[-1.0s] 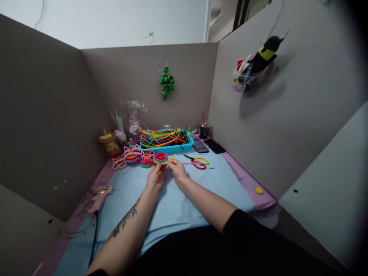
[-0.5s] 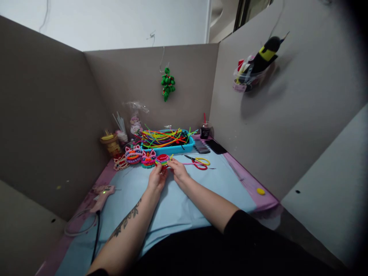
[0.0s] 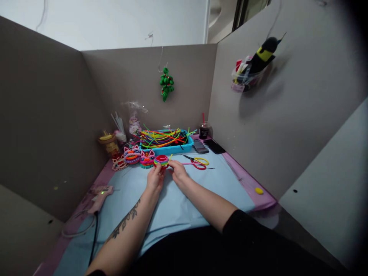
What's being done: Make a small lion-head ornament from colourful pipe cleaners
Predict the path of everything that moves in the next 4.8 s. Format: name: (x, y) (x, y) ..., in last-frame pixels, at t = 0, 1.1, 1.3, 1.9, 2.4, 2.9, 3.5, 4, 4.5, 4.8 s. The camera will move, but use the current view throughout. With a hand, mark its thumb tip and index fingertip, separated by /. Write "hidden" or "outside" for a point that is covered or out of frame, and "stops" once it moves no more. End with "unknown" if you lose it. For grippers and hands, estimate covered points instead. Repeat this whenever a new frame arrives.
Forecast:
right hand: (169, 162)/(171, 164) (171, 160)/(174, 161) (172, 159)/(174, 161) (167, 164)/(167, 163) (166, 166)/(162, 166) (169, 164)/(166, 167) (165, 164)/(166, 165) (165, 166)/(166, 165) stops

